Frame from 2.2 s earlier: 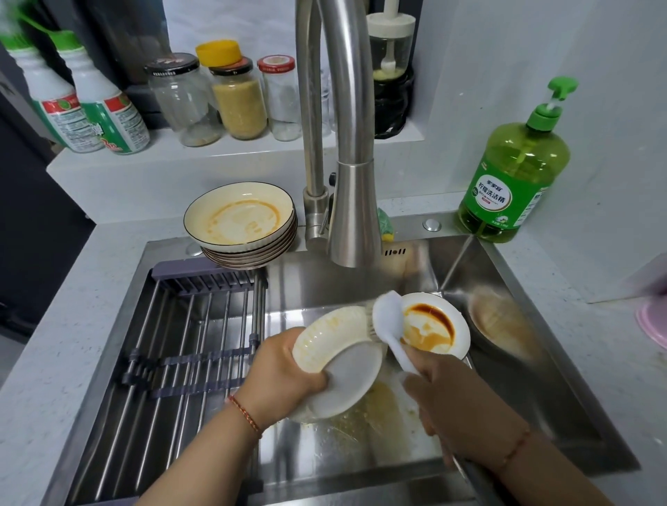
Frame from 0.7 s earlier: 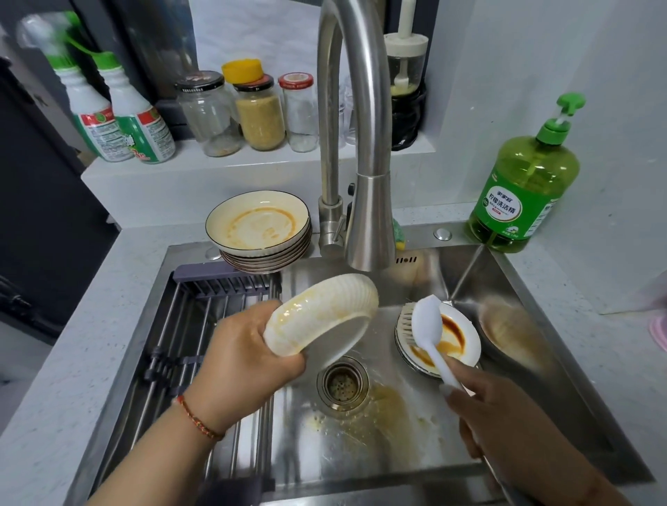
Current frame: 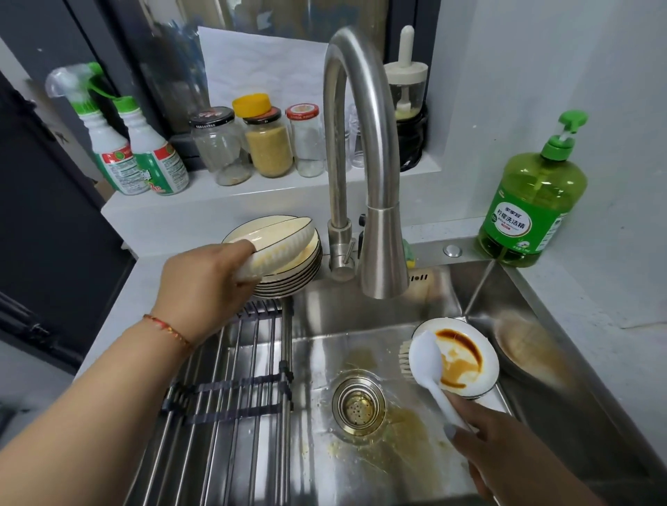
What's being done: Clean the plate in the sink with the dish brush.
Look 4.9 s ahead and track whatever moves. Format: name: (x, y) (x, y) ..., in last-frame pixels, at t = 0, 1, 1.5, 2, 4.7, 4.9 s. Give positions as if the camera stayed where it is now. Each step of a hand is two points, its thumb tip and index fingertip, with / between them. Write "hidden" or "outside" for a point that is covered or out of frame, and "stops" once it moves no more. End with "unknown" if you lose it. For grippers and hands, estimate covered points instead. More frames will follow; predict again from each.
white dish brush: (444, 403) (456, 406) (465, 409) (497, 412) (428, 378) (455, 444)
white black-rimmed plate with brown sauce: (459, 357) (459, 357) (459, 357) (459, 357) (409, 389) (405, 387)
left hand: (250, 282)/(242, 264) (295, 268)/(280, 265) (280, 269)/(279, 268) (284, 262)/(282, 263) (365, 378)/(374, 377) (359, 377)/(366, 371)
right hand: (435, 416)/(417, 380) (448, 413)/(447, 375) (460, 414)/(455, 375) (492, 427)/(483, 389) (436, 389)/(425, 364) (456, 447)/(447, 436)

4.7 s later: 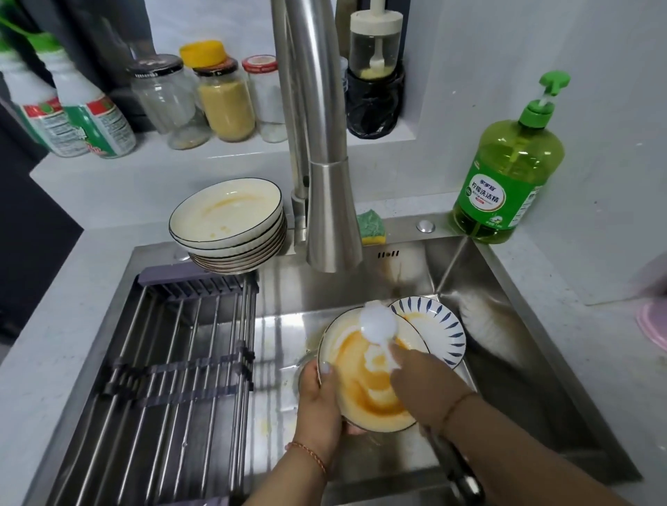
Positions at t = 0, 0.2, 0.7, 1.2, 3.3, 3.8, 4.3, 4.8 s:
white dish brush: (391, 357) (414, 424) (393, 360) (362, 380) hidden (389, 353) (359, 399) (464, 357)
white black-rimmed plate with brown sauce: (369, 369) (365, 368) (369, 371) (376, 366) hidden (366, 368) (368, 363) (359, 356)
right hand: (398, 369)/(389, 342) (414, 428)/(407, 416) (400, 369)/(392, 346) (368, 382)/(359, 348) unknown

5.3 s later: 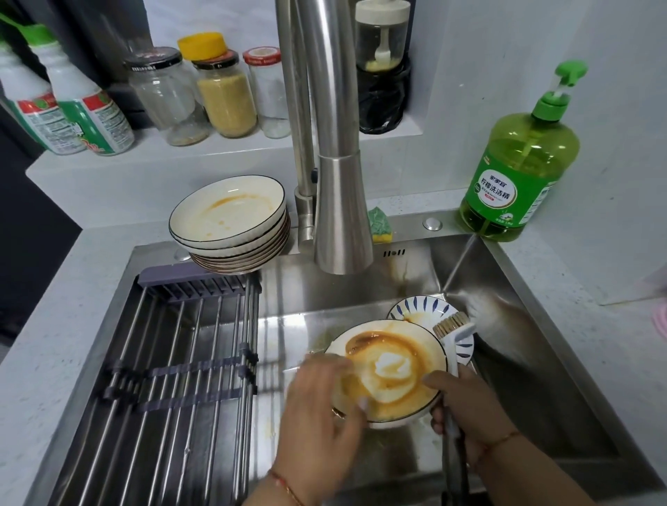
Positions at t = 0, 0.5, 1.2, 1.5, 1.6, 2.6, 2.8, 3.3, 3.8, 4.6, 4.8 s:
white dish brush: (451, 367) (420, 371) (406, 365) (368, 408) (402, 376) (448, 363) (446, 358) (441, 362) (390, 375) (360, 436) (410, 381)
white black-rimmed plate with brown sauce: (387, 372) (359, 369) (352, 381) (364, 352) (344, 379) (363, 371) (369, 407) (344, 365) (338, 368) (361, 378) (346, 384)
left hand: (366, 396)/(358, 360) (353, 409)/(352, 385) (344, 407)/(345, 373) (357, 403)/(344, 375) (346, 410)/(344, 376) (341, 391)/(324, 337) (353, 410)/(346, 355) (341, 377)/(330, 351) (333, 378)/(325, 360) (349, 405)/(341, 386) (337, 402)/(333, 384)
right hand: (422, 379)/(425, 377) (418, 371)/(401, 367) (411, 372)/(391, 343) (375, 402)/(362, 356) (404, 379)/(391, 346) (397, 373)/(416, 363) (404, 402)/(414, 351) (441, 375)/(425, 367) (387, 385)/(373, 349) (362, 439)/(347, 378) (404, 385)/(397, 341)

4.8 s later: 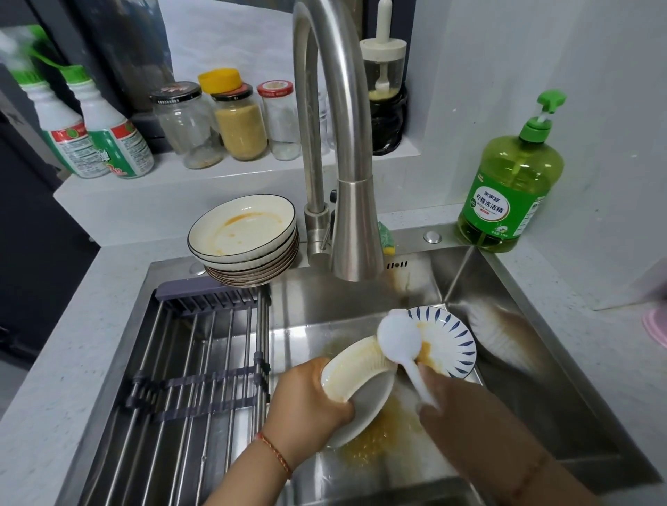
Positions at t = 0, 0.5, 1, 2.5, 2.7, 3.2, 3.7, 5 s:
white dish brush: (419, 383) (432, 384) (432, 385) (423, 380) (408, 379) (424, 374) (413, 380) (382, 392)
white black-rimmed plate with brown sauce: (359, 388) (353, 387) (357, 365) (341, 376) (341, 380) (345, 386) (335, 382) (338, 387)
left hand: (351, 405)/(347, 388) (344, 402)/(337, 375) (348, 390)/(327, 344) (332, 399)/(326, 363) (332, 402)/(327, 374) (323, 413)/(325, 377) (325, 411)/(313, 365) (331, 408)/(334, 381)
right hand: (414, 386)/(405, 346) (432, 400)/(430, 408) (387, 378)/(400, 390) (425, 389)/(427, 412) (407, 387)/(403, 404) (430, 387)/(433, 406) (415, 390)/(413, 418) (379, 384)/(369, 366)

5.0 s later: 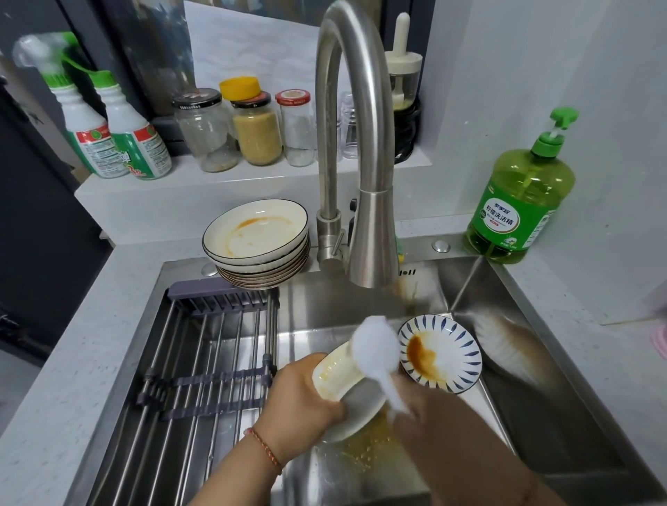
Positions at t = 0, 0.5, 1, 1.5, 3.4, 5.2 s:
white dish brush: (393, 396) (445, 380) hidden hidden hidden (437, 395)
white black-rimmed plate with brown sauce: (348, 390) (332, 360) hidden hidden (256, 224) (256, 224)
blue-striped plate: (439, 354) (439, 354) (439, 354) (439, 354) (439, 354) (383, 378)
left hand: (340, 410)/(344, 384) (325, 388)/(308, 344) unknown
right hand: (391, 388)/(380, 370) (440, 384)/(453, 421) unknown

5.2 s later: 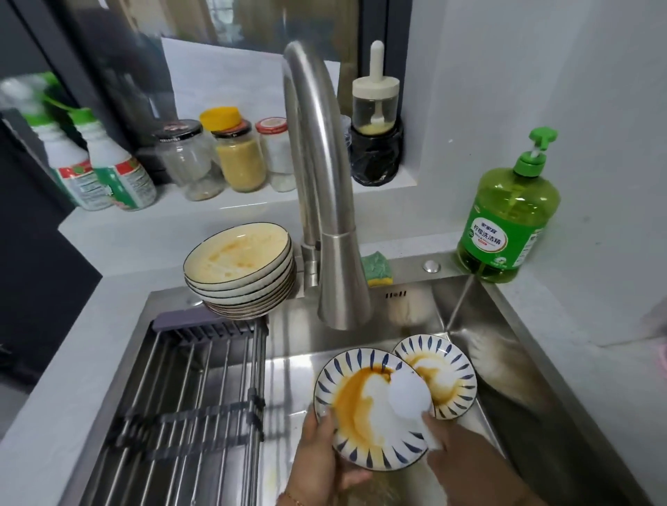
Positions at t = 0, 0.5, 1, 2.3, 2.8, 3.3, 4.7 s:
white dish brush: (425, 430) (368, 407) (341, 464) (360, 432) (389, 412) (406, 425) (407, 434)
blue-striped plate: (373, 408) (361, 420) (365, 412) (377, 416) (362, 415) (356, 403) (359, 418)
left hand: (333, 397)/(338, 391) (303, 404)/(322, 404) (294, 413)/(315, 410) (311, 395)/(334, 409) (297, 390)/(319, 399) (291, 389)/(313, 391) (300, 413)/(323, 410)
right hand: (426, 437)/(418, 402) (372, 417)/(362, 382) (338, 457)/(333, 415) (360, 435)/(352, 399) (385, 429)/(377, 401) (406, 441)/(389, 409) (416, 455)/(403, 408)

